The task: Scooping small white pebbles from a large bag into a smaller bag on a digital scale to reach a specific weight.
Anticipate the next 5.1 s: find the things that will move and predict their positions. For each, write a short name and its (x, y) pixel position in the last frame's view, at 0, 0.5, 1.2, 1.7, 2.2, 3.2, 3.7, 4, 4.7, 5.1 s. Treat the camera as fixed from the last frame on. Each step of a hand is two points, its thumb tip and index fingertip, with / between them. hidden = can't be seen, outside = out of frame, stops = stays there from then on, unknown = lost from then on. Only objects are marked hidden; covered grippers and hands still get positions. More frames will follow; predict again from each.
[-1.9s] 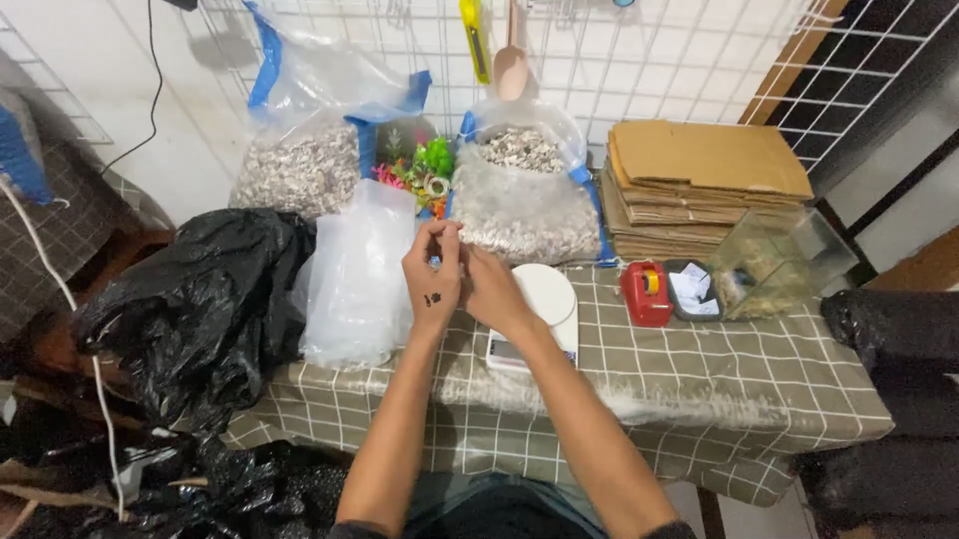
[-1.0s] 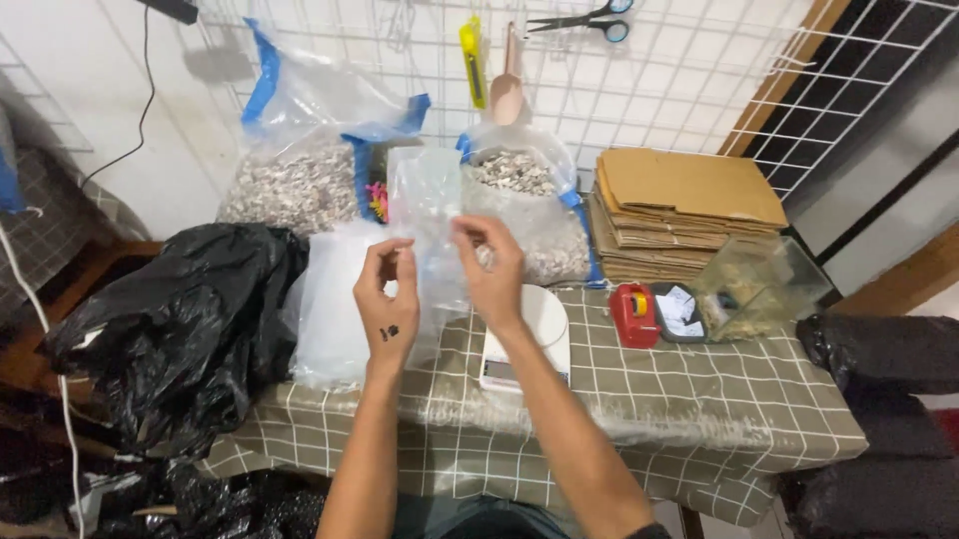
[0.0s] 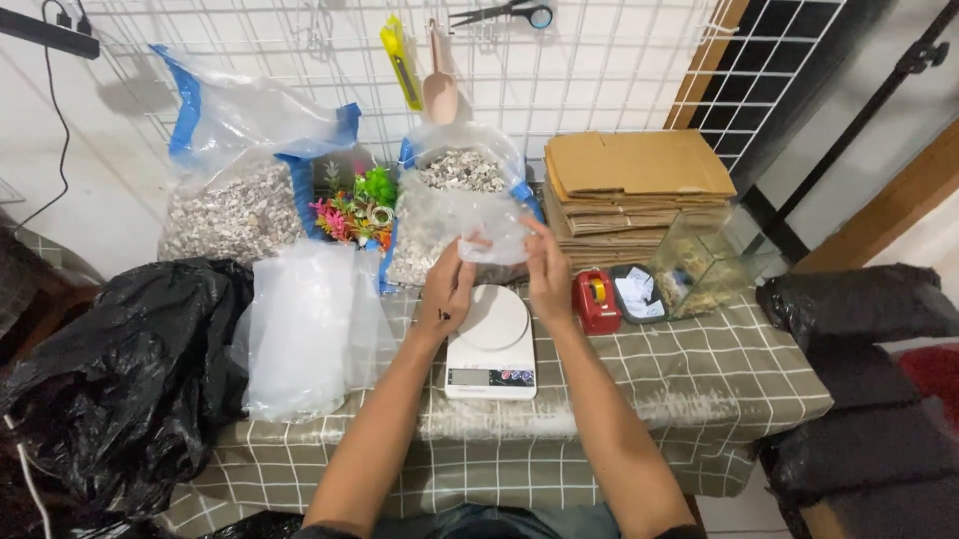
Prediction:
small clear plastic bag: (491, 232) (498, 215) (486, 233) (483, 217) (481, 217) (470, 221) (472, 248) (460, 229) (453, 206) (440, 227)
left hand: (467, 252)/(489, 240) (462, 259)/(475, 216) (482, 255)/(468, 211) (466, 225)/(458, 178) (471, 216)/(462, 185) (446, 226)/(439, 180) (449, 256)/(444, 226) (426, 239)/(412, 222) (439, 249)/(452, 244) (440, 244)/(455, 251)
right hand: (528, 246)/(516, 222) (522, 244)/(523, 225) (514, 248)/(517, 222) (495, 197)/(508, 170) (496, 217)/(500, 196) (501, 201)/(533, 167) (494, 230)/(502, 209) (510, 220)/(522, 220) (459, 246)/(464, 232) (473, 243)/(467, 239)

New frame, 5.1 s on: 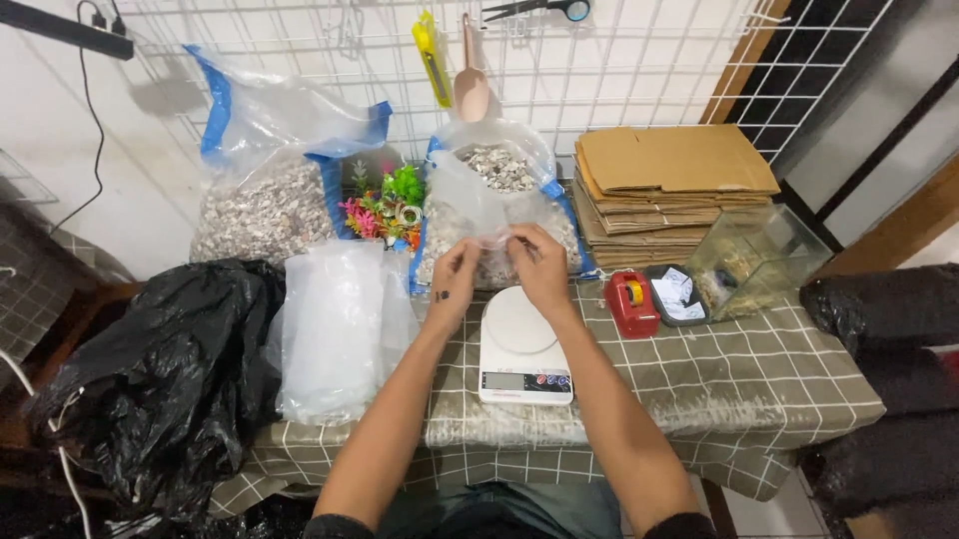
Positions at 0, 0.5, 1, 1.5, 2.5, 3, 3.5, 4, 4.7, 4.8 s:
small clear plastic bag: (477, 222) (484, 229) (461, 234) (485, 246) (468, 221) (486, 255) stops
left hand: (477, 239)/(490, 246) (468, 242)/(473, 247) (451, 236)/(446, 229) (467, 240)/(459, 232) (473, 241)/(473, 226) (467, 240)/(476, 248) (496, 280)/(476, 233) (471, 261)/(462, 253) (472, 259)/(490, 267) (474, 262)/(490, 268)
right hand: (510, 237)/(504, 233) (500, 242)/(511, 213) (482, 255)/(492, 235) (500, 245)/(501, 234) (477, 256)/(487, 244) (504, 251)/(502, 263) (497, 243)/(500, 252) (496, 245)/(512, 229) (496, 259)/(485, 258) (505, 254)/(489, 258)

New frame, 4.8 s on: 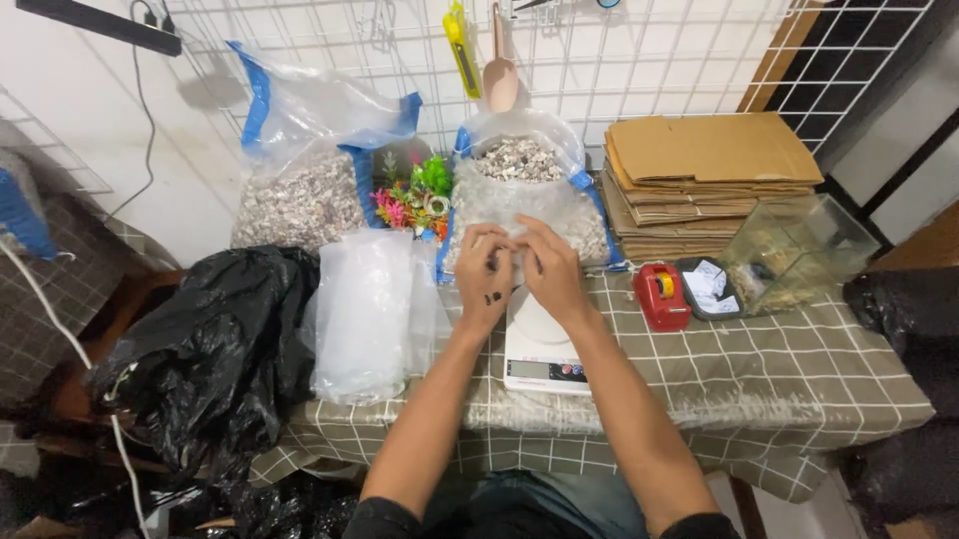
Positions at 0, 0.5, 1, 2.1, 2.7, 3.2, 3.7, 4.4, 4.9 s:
small clear plastic bag: (509, 240) (525, 248) (522, 243) (513, 242) (508, 224) (470, 148) (471, 162) (459, 165) (468, 152)
pink plastic scoop: (501, 79) (501, 79) (501, 79) (501, 79) (501, 79) (501, 79) (506, 67) (494, 49) (571, 146)
left hand: (497, 248)/(513, 254) (518, 255)/(523, 260) (508, 249)/(521, 259) (508, 249)/(522, 233) (496, 246)/(508, 228) (461, 150)/(457, 131) (464, 153)/(468, 149) (457, 139)/(454, 151) (457, 144)/(464, 133)
right hand: (529, 240)/(512, 244) (544, 240)/(529, 246) (538, 247)/(527, 248) (517, 255)/(524, 242) (516, 246)/(514, 239) (546, 128)/(534, 126) (491, 53)/(511, 35) (479, 19)/outside (585, 105)/(591, 106)

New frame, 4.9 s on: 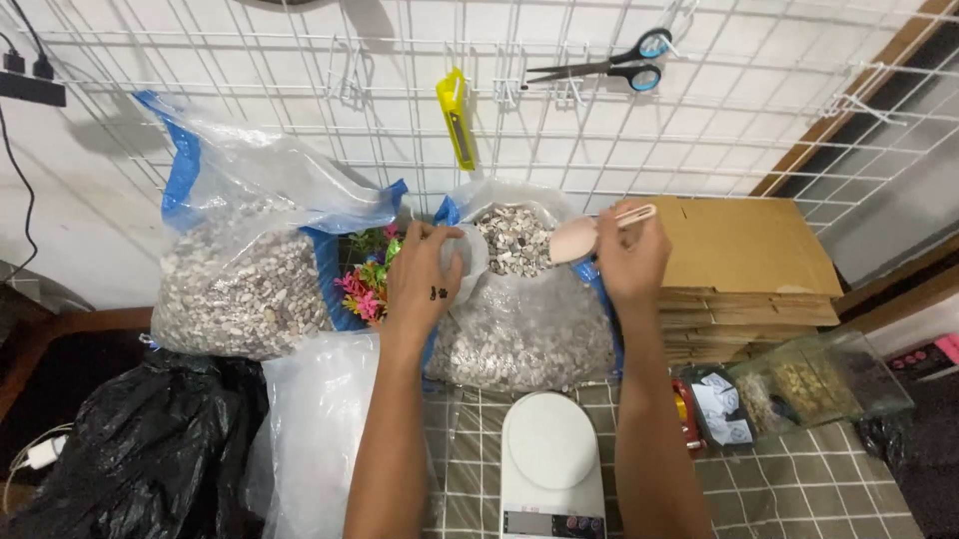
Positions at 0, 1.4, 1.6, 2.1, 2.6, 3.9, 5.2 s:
small clear plastic bag: (465, 262) (458, 287) (468, 287) (482, 273) stops
pink plastic scoop: (580, 237) (567, 223) (593, 239) (556, 247) (572, 240) (578, 235) (580, 237)
left hand: (452, 253)/(460, 237) (457, 281)/(457, 272) (460, 272)/(467, 264) (470, 263)/(476, 252) (473, 260)/(481, 252) (463, 249)/(475, 241) (477, 252)/(489, 243)
right hand: (608, 212)/(615, 214) (592, 245)/(586, 224) (626, 211)/(623, 199) (579, 222)/(579, 218) (618, 221)/(632, 212) (611, 209)/(617, 203) (613, 237)/(610, 238)

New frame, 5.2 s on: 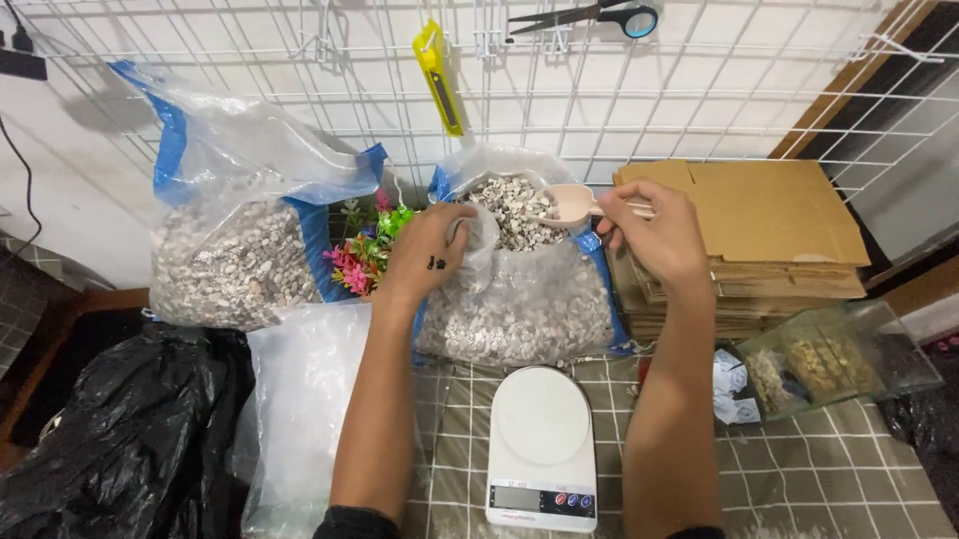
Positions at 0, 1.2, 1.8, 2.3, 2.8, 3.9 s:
small clear plastic bag: (475, 249) (454, 244) (463, 248) (460, 254) (468, 248) (479, 251)
pink plastic scoop: (574, 207) (509, 198) (519, 186) (541, 219) (561, 222) (522, 228)
left hand: (462, 222)/(477, 213) (439, 235)/(455, 207) (459, 246)/(466, 225) (452, 252)/(472, 225) (456, 232)/(471, 218) (458, 217)/(476, 208)
right hand: (604, 203)/(602, 205) (538, 218)/(516, 209) (555, 204)/(531, 194) (574, 219)/(557, 213) (587, 224)/(581, 222) (534, 220)/(544, 217)

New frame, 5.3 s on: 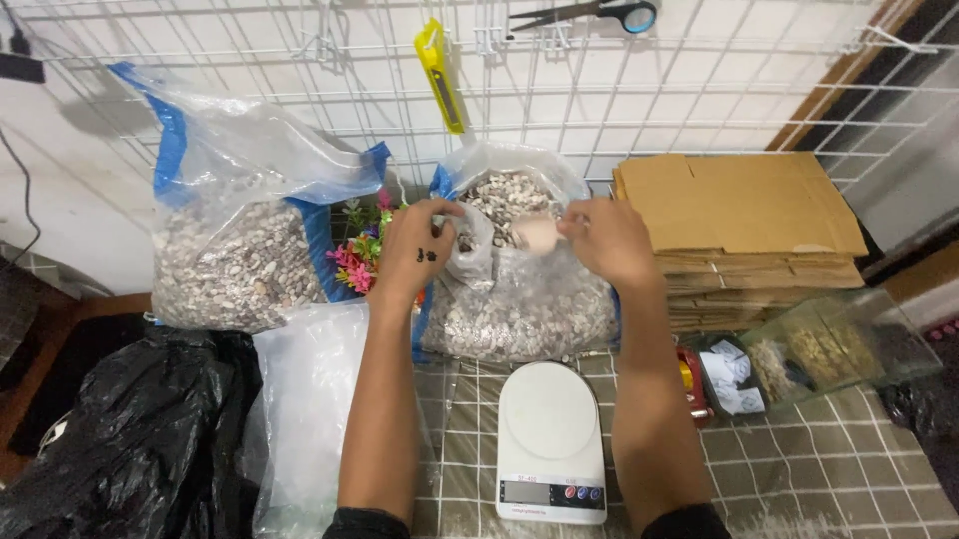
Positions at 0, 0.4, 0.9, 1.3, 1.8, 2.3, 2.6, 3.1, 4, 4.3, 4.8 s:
small clear plastic bag: (470, 249) (474, 249) (482, 247) (484, 255) (479, 261) (480, 258) (482, 249) (465, 261) (474, 244) (476, 245) (498, 238)
pink plastic scoop: (539, 231) (522, 231) (562, 208) (512, 221) (501, 221) (494, 216) (495, 189) (522, 202) (581, 203) (553, 214) (559, 214)
left hand: (449, 225)/(464, 219) (459, 231)/(470, 216) (465, 213)/(478, 207) (464, 214)/(479, 207) (456, 215)/(472, 210) (455, 215)/(471, 209) (454, 218)/(470, 210) (433, 248)/(455, 244) (454, 227)/(467, 205) (459, 228)/(468, 221) (488, 219)/(498, 197)
right hand: (564, 228)/(560, 235) (541, 224)/(540, 233) (579, 198)/(590, 212) (530, 217)/(537, 227) (532, 212)/(531, 221) (513, 213)/(519, 212) (514, 205)/(519, 197) (551, 215)/(535, 209) (606, 202)/(599, 197) (577, 213)/(570, 214) (573, 209)/(577, 216)

